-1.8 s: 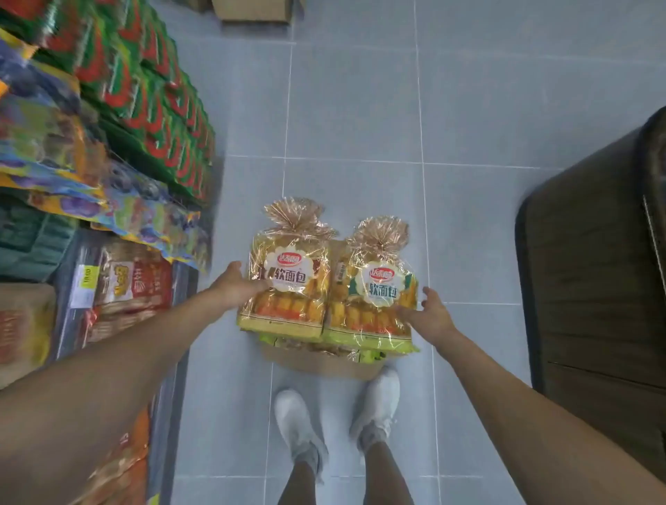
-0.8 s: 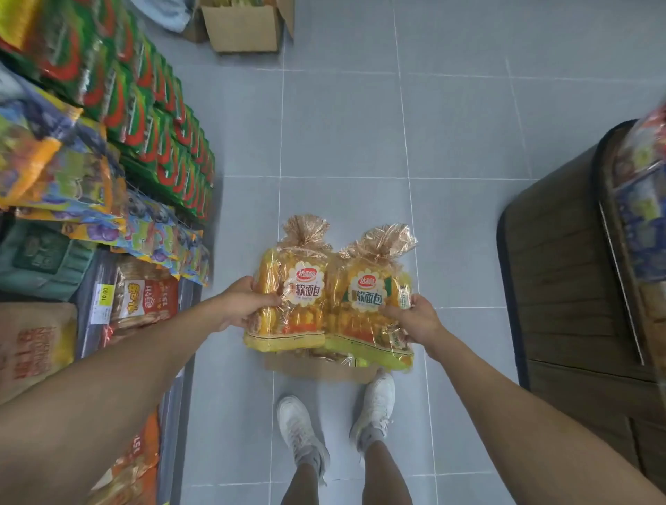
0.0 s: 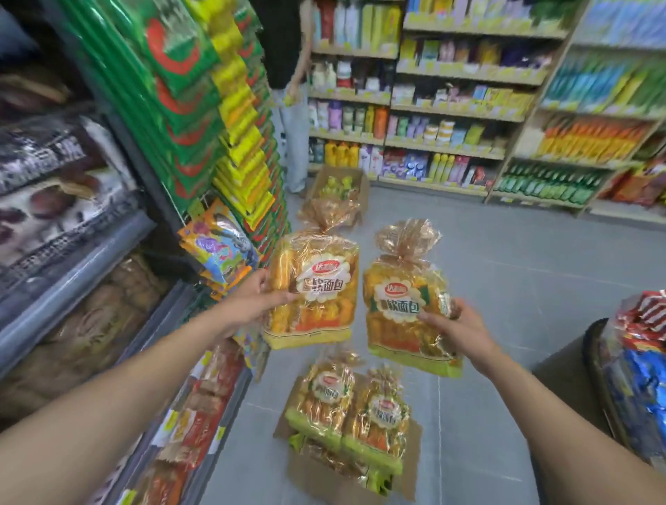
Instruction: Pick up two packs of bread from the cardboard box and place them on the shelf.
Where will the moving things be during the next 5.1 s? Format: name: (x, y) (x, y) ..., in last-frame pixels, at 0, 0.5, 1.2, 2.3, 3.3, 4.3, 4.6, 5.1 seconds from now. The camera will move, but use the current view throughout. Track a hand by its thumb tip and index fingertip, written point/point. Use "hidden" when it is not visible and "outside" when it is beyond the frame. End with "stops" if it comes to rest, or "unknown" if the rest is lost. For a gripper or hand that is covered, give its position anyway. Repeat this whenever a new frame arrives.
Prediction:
tied bread bag with yellow band: (314, 288) (198, 341) hidden outside outside outside outside outside
tied bread bag with green band: (409, 313) (355, 284) (59, 473) outside outside outside outside outside
left hand: (303, 295)/(275, 288) (167, 375)/(137, 353) unknown
right hand: (418, 316)/(432, 311) (375, 288)/(380, 267) outside/(94, 394) outside outside outside outside outside

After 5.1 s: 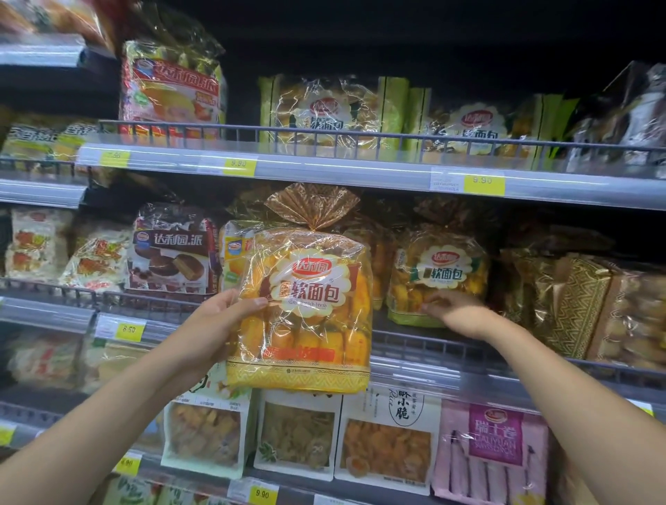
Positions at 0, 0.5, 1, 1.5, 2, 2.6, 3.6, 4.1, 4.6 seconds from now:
tied bread bag with yellow band: (303, 308) (352, 279) (354, 266) (351, 272) (348, 266) (342, 267) hidden hidden hidden
left hand: (270, 299)/(267, 303) (319, 267)/(329, 278) (318, 272)/(313, 267) (327, 295)/(333, 300) (324, 301)/(328, 293) (334, 293)/(345, 277) outside unknown
right hand: (418, 303)/(421, 301) (389, 287)/(387, 300) (386, 274)/(397, 275) (379, 292)/(387, 288) (377, 303)/(358, 287) (365, 300)/(362, 286) unknown

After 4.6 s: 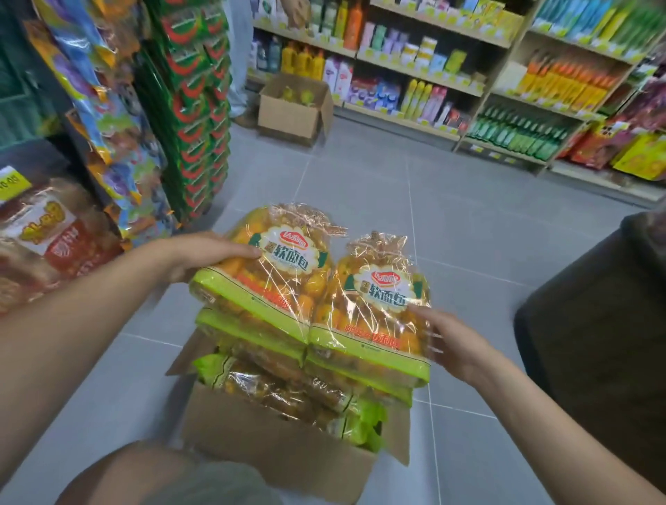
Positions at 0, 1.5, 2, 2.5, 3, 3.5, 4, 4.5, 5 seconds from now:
tied bread bag with green band: (375, 314) outside hidden hidden hidden hidden hidden hidden hidden
right hand: (403, 308)/(402, 315) outside unknown

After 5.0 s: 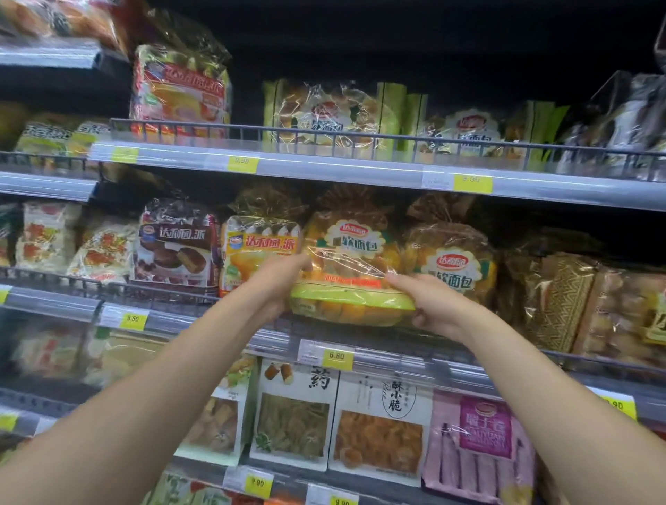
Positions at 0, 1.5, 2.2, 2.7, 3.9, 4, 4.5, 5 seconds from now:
tied bread bag with green band: (351, 267) (340, 262) (378, 272) stops
left hand: (312, 274)/(315, 270) (318, 293)/(338, 278) (362, 308)/(352, 276) (614, 470)/(588, 402) unknown
right hand: (383, 273)/(385, 287) (357, 301)/(348, 287) (391, 304)/(392, 284) outside unknown

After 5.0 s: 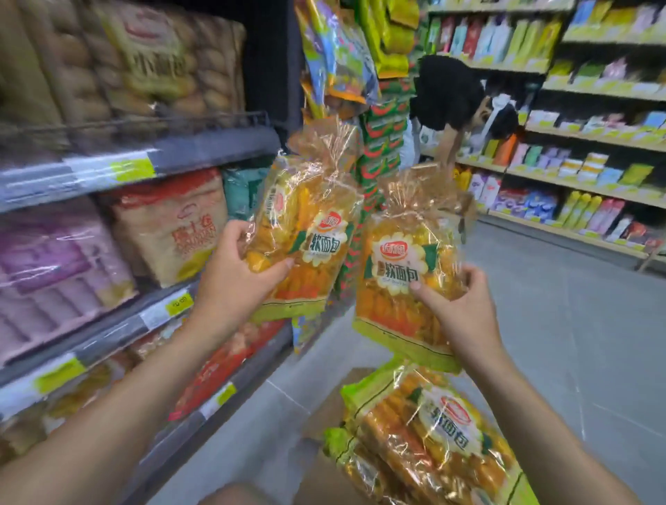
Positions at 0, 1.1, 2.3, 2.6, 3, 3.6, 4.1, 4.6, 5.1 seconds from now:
tied bread bag with green band: (410, 283) outside outside outside outside stops
right hand: (412, 283)/(448, 267) outside outside outside outside unknown

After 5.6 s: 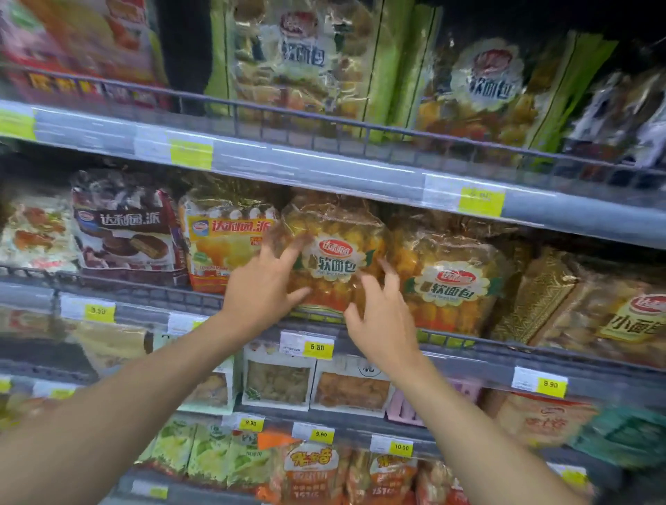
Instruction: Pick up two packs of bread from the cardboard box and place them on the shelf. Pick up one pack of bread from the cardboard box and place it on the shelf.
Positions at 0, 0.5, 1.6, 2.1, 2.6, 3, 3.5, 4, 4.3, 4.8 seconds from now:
left hand: (313, 292)/(306, 239) (295, 268)/(303, 210) outside outside outside outside outside outside outside unknown
right hand: (353, 301)/(357, 275) (399, 254)/(402, 220) unknown

